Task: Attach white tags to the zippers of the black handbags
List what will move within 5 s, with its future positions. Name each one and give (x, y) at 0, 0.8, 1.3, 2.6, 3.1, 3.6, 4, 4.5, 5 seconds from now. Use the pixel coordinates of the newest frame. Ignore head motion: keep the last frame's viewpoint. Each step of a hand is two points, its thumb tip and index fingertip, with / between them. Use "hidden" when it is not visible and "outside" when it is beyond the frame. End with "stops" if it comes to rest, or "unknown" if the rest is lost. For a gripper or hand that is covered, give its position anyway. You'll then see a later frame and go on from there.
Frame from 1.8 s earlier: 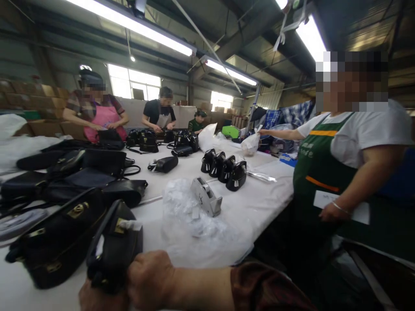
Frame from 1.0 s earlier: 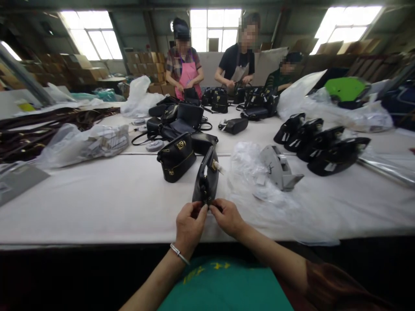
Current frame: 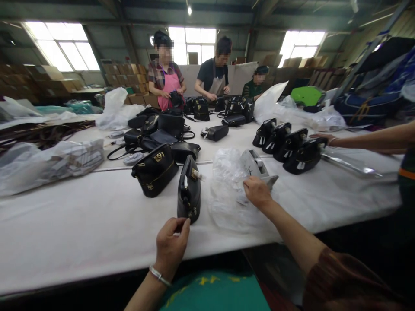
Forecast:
left hand: (189, 222)/(189, 224) (197, 228)/(199, 233) (190, 217)/(187, 216) (186, 225)/(188, 225) (185, 217)/(187, 222) (186, 216)/(188, 222) (191, 216)/(191, 221) stops
right hand: (246, 186)/(244, 189) (200, 224)/(202, 229) (204, 222)/(202, 224) (191, 217)/(192, 221) (192, 216)/(193, 222) (192, 216)/(193, 221) (194, 217)/(190, 221) (194, 219)/(190, 225) (189, 215)/(193, 220)

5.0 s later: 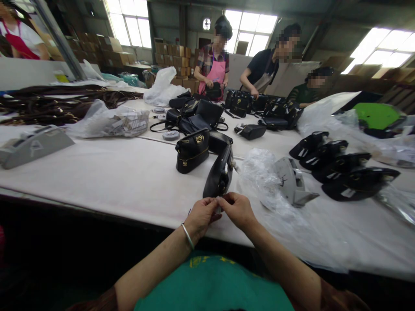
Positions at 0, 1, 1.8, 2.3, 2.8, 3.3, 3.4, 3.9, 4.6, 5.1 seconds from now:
small white tag: (219, 206) (219, 205) (218, 201) (217, 199) (217, 198) (219, 201) stops
right hand: (219, 198)/(221, 204) (222, 199)/(222, 205) (327, 180)/(325, 185) (312, 180)/(314, 185) (313, 203)/(314, 208) (228, 208)/(227, 214) (220, 204)/(219, 210) (223, 199)/(222, 204) (222, 201)/(221, 198) (221, 199)/(223, 199)

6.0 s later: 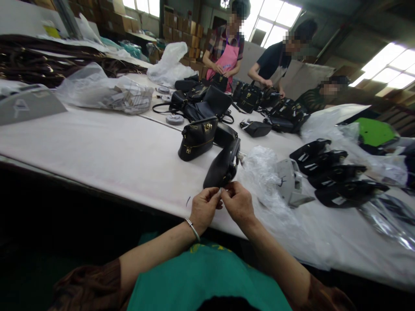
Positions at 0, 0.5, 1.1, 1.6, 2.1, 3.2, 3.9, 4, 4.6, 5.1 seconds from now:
left hand: (223, 192)/(220, 191) (223, 192)/(222, 193) (221, 193)/(221, 194) (224, 192)/(221, 196) (221, 190)/(219, 194) (220, 195)/(218, 196) (222, 194)/(217, 198) (221, 194)/(217, 197) (220, 202)/(223, 198) (218, 191)/(217, 191)
right hand: (223, 190)/(224, 189) (228, 194)/(227, 193) (225, 192)/(225, 193) (223, 193)/(221, 196) (222, 191)/(219, 194) (222, 194)/(219, 194) (218, 190)/(216, 197) (221, 191)/(217, 197) (221, 189)/(220, 191) (218, 189)/(216, 192)

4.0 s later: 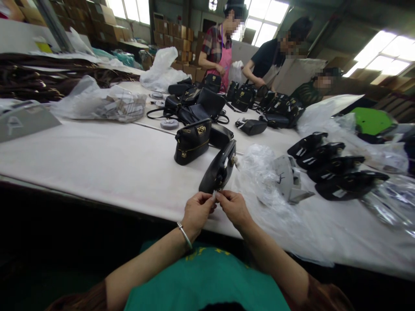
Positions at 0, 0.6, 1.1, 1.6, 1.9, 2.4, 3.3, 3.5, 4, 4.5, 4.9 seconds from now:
small white tag: (215, 196) (215, 195) (213, 192) (211, 189) stops
left hand: (217, 197)/(214, 200) (218, 205)/(221, 200) (215, 194)/(214, 194) (216, 194)/(217, 191) (216, 192)/(216, 190) (218, 191)/(220, 192) (215, 193)/(216, 191) (216, 192)/(217, 190) (215, 192)/(217, 191) (215, 192)/(217, 191) (219, 192)/(218, 193)
right hand: (217, 193)/(215, 200) (218, 191)/(218, 193) (216, 191)/(214, 195) (219, 195)/(219, 193) (226, 191)/(223, 194) (220, 196)/(220, 199) (261, 186)/(259, 188) (264, 185)/(260, 187) (263, 186)/(259, 187) (276, 185)/(273, 191) (246, 196)/(243, 199)

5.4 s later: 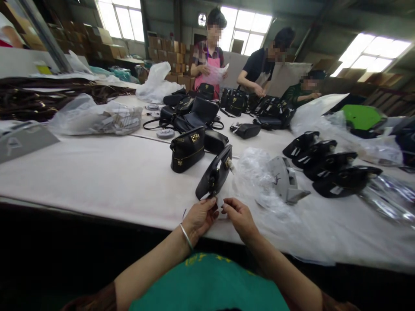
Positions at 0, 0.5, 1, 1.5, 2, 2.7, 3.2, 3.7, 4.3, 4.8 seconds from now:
small white tag: (220, 206) (217, 199) (214, 200) (212, 199) (214, 199) (215, 199) (216, 202) (213, 198) stops
right hand: (223, 203)/(221, 203) (219, 196)/(218, 198) (215, 197)/(214, 199) (215, 197)/(213, 198) (216, 197)/(215, 198) (217, 196)/(218, 199) (219, 196)/(219, 199) (217, 194)/(216, 197) stops

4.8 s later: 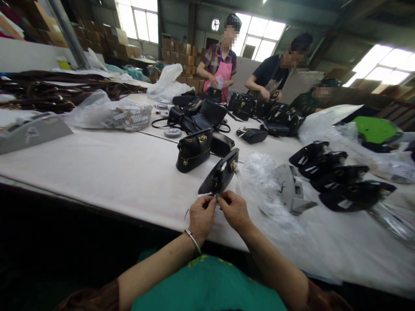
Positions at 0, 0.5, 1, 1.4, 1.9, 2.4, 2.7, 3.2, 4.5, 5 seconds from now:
right hand: (219, 198)/(219, 202) (219, 199)/(218, 202) (218, 196)/(218, 199) (217, 194)/(217, 198) (216, 197)/(216, 200) (218, 197)/(217, 201) (219, 197)/(218, 204) (215, 196)/(216, 201) (325, 185)/(319, 188) (305, 186)/(303, 188)

